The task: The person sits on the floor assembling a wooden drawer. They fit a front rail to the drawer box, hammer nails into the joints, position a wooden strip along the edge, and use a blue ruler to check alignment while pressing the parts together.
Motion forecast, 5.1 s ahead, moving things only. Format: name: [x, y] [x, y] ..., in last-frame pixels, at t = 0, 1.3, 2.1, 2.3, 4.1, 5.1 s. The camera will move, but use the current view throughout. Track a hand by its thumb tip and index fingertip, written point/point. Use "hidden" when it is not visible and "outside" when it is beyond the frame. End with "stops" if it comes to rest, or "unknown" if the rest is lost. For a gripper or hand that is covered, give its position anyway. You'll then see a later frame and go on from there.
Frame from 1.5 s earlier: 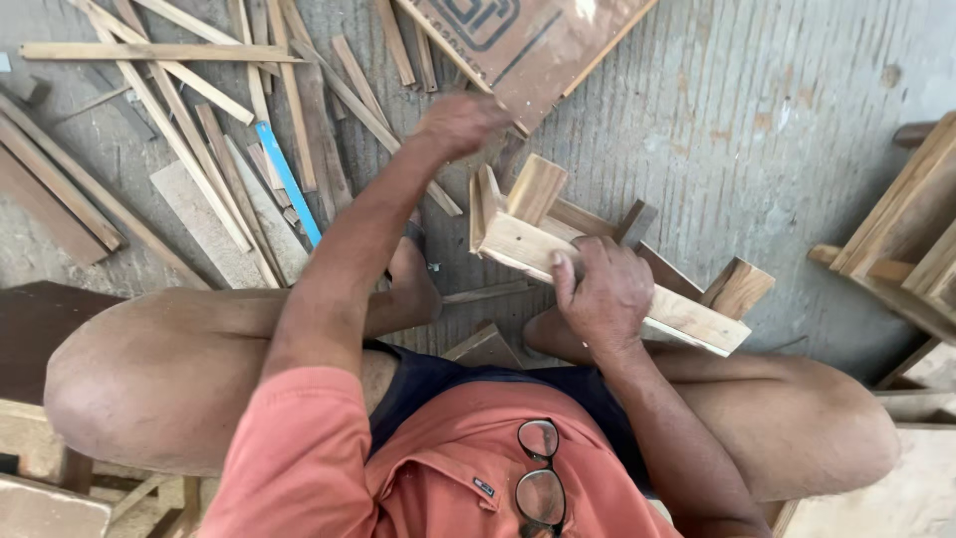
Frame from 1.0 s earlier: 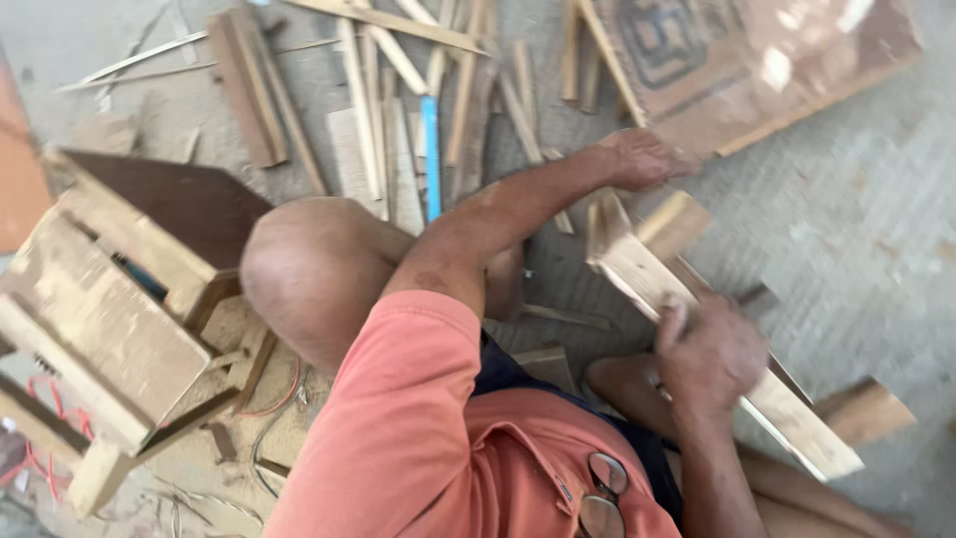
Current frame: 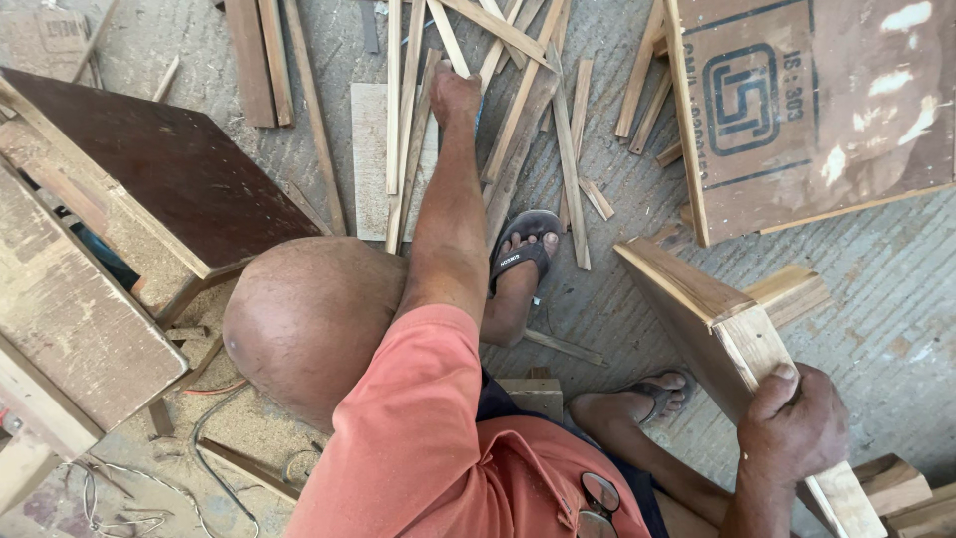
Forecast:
wooden drawer box with short legs: [754, 366] [756, 367] [766, 370] [775, 364] hidden [804, 376]
long pale wooden strip: [493, 25] hidden hidden outside [837, 435] outside
right hand: [786, 379]/[784, 381] [779, 365]/[780, 372] [778, 359]/[783, 364] [770, 348]/[778, 351] unknown

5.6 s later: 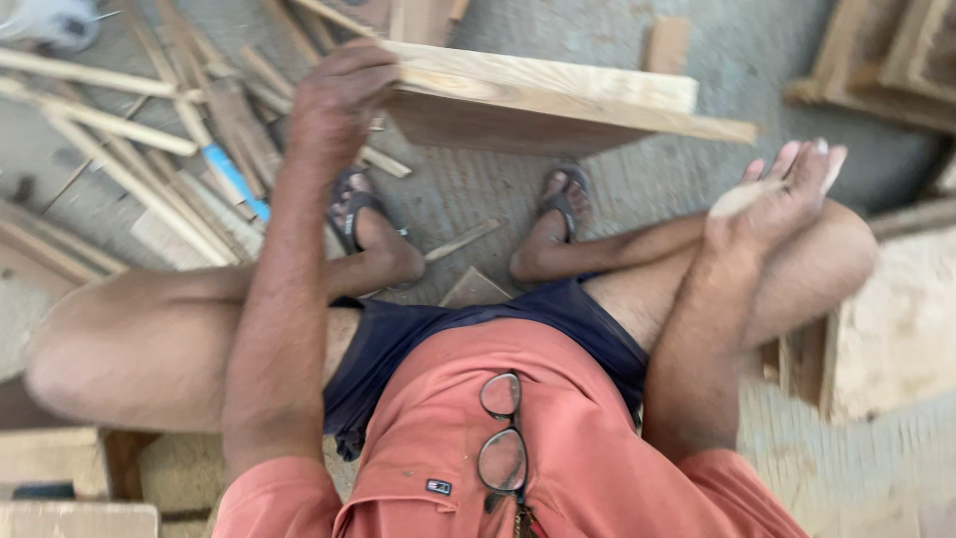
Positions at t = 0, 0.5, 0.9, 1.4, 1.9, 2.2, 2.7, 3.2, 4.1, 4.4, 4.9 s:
wooden drawer box with short legs: [538, 97] [530, 104] [538, 110] [530, 97] [507, 95] [506, 95] [504, 94] [507, 103] [523, 102] [516, 105] [512, 100]
long pale wooden strip: [568, 105] [551, 98] [564, 101] [567, 91] [559, 84] [557, 90] [547, 93] stops
left hand: [394, 87]/[396, 69] [382, 100]/[381, 68] [392, 98]/[390, 57] [406, 93]/[401, 38] [427, 83]/[410, 31] [425, 82]/[413, 33] [415, 87]/[405, 49] [397, 95]/[395, 76] [390, 100]/[390, 74] [384, 99]/[381, 74] [382, 97]/[376, 73]
right hand: [818, 147]/[836, 133] [680, 137]/[685, 116] [695, 136]/[696, 114] [668, 137]/[675, 106] [591, 107]/[577, 81] [583, 106]/[570, 83] [572, 109]/[558, 85] [562, 103]/[551, 90] [534, 112]/[526, 96] [527, 119]/[517, 98] [521, 118]/[514, 101]

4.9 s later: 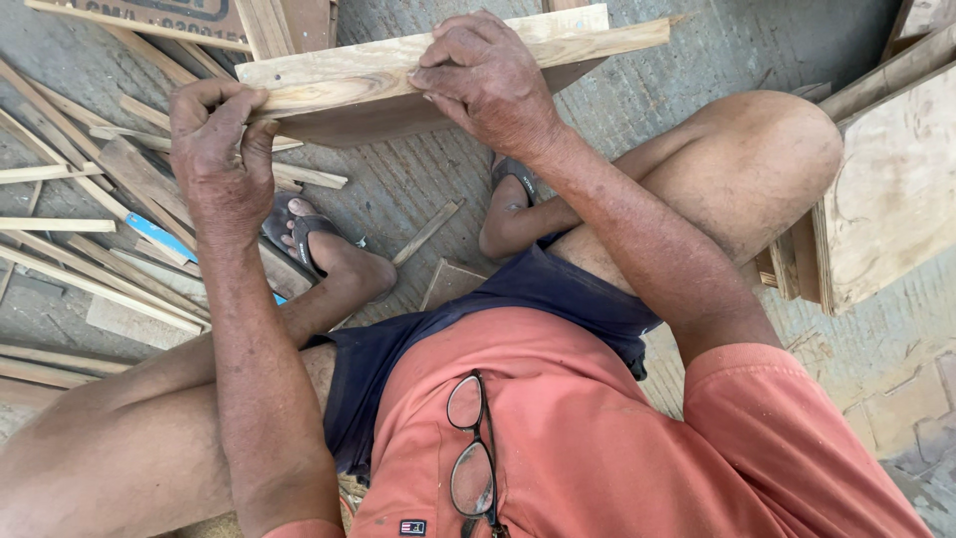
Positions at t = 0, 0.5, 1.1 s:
long pale wooden strip: [456, 70] [465, 64] [471, 45]
left hand: [279, 120]/[260, 98] [277, 112]/[265, 87] [284, 87]/[288, 67]
right hand: [435, 98]/[419, 84] [436, 96]/[429, 80] [339, 64]/[318, 56]

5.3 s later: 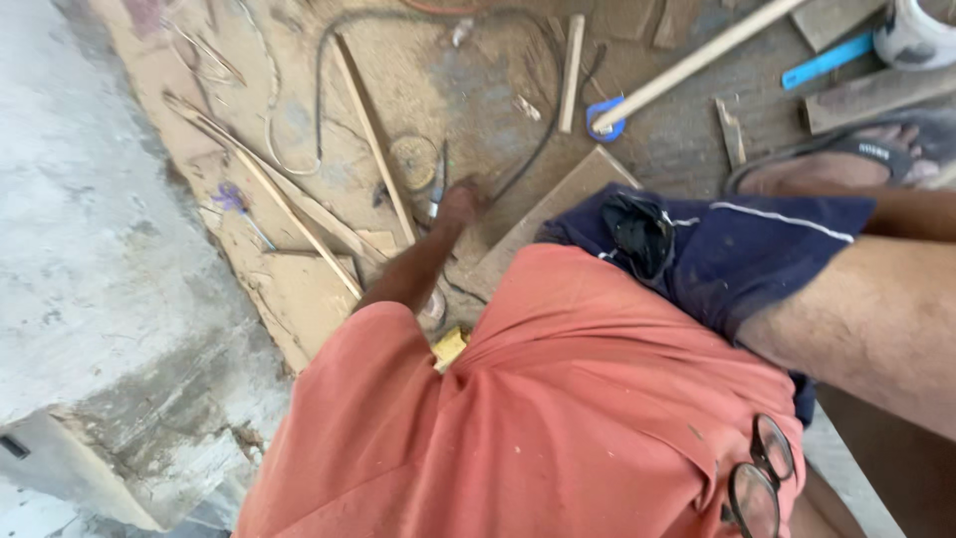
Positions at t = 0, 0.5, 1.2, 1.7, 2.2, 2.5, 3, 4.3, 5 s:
hammer with dark wooden handle: hidden [414, 231] [617, 113] [779, 155] outside stops
left hand: [498, 195]/[482, 185] [413, 203]/[408, 212] [573, 137]/[572, 124] [879, 196]/[883, 188] outside outside outside outside outside

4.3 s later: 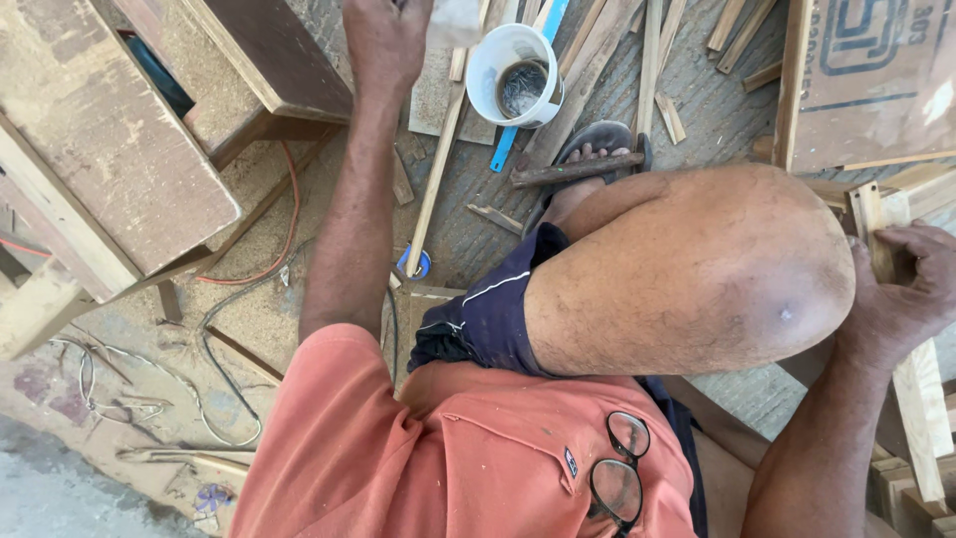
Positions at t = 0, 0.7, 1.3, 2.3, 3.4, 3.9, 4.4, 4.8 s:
wooden drawer box with short legs: [881, 314] [852, 309] [863, 325] [853, 340] [848, 343] [858, 346] [856, 342] [855, 337]
long pale wooden strip: [899, 344] [891, 354] [889, 356] [869, 353] [860, 363] [865, 365] [874, 355] [883, 352]
hammer with dark wooden handle: [580, 169] [580, 169] [580, 169] [580, 169] [580, 169] [580, 169] [580, 169] [573, 151]
clear plastic bag: [453, 21] [416, 21] stops
left hand: outside [515, 83]/[511, 84] [508, 79]/[502, 77] outside [815, 187]/[830, 175] [805, 196]/[813, 191] [756, 151]/[767, 146] [585, 148]/[588, 141]
right hand: [853, 261]/[881, 252] [833, 261]/[860, 249] [851, 262]/[858, 235] [799, 228]/[824, 220] [789, 218]/[810, 212] [801, 216]/[818, 212] [830, 223]/[846, 218] [833, 224]/[852, 217]

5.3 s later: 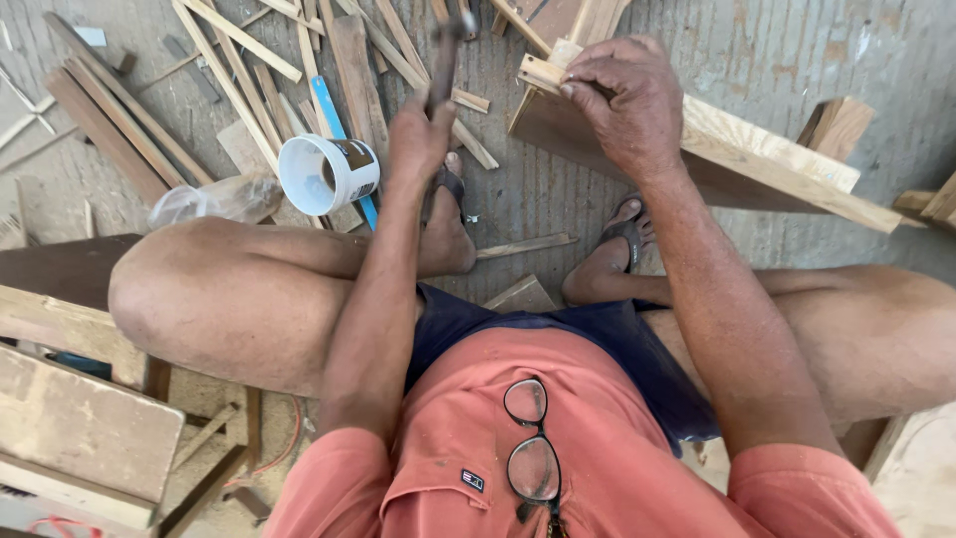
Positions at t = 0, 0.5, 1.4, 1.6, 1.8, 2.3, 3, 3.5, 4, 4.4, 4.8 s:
hammer with dark wooden handle: [441, 87] [475, 131] [487, 147] [483, 135] [483, 148] [488, 145] [506, 151] [505, 144] [491, 131] stops
left hand: [454, 112]/[440, 93] [473, 237]/[455, 188] [451, 252]/[435, 172] [452, 242]/[436, 161] [454, 245]/[438, 170] [457, 240]/[441, 166] [455, 249]/[439, 187] [462, 237]/[450, 170] [442, 241]/[421, 173] [449, 237]/[434, 177] [462, 228]/[443, 165]
right hand: [570, 92]/[573, 76] [553, 96]/[558, 86] [551, 96]/[554, 87] [557, 94]/[558, 86] [596, 67]/[581, 42] [588, 53]/[607, 22] [583, 57]/[613, 3] [583, 57]/outside [581, 58]/[607, 4] [582, 59]/[608, 3] [586, 52]/outside

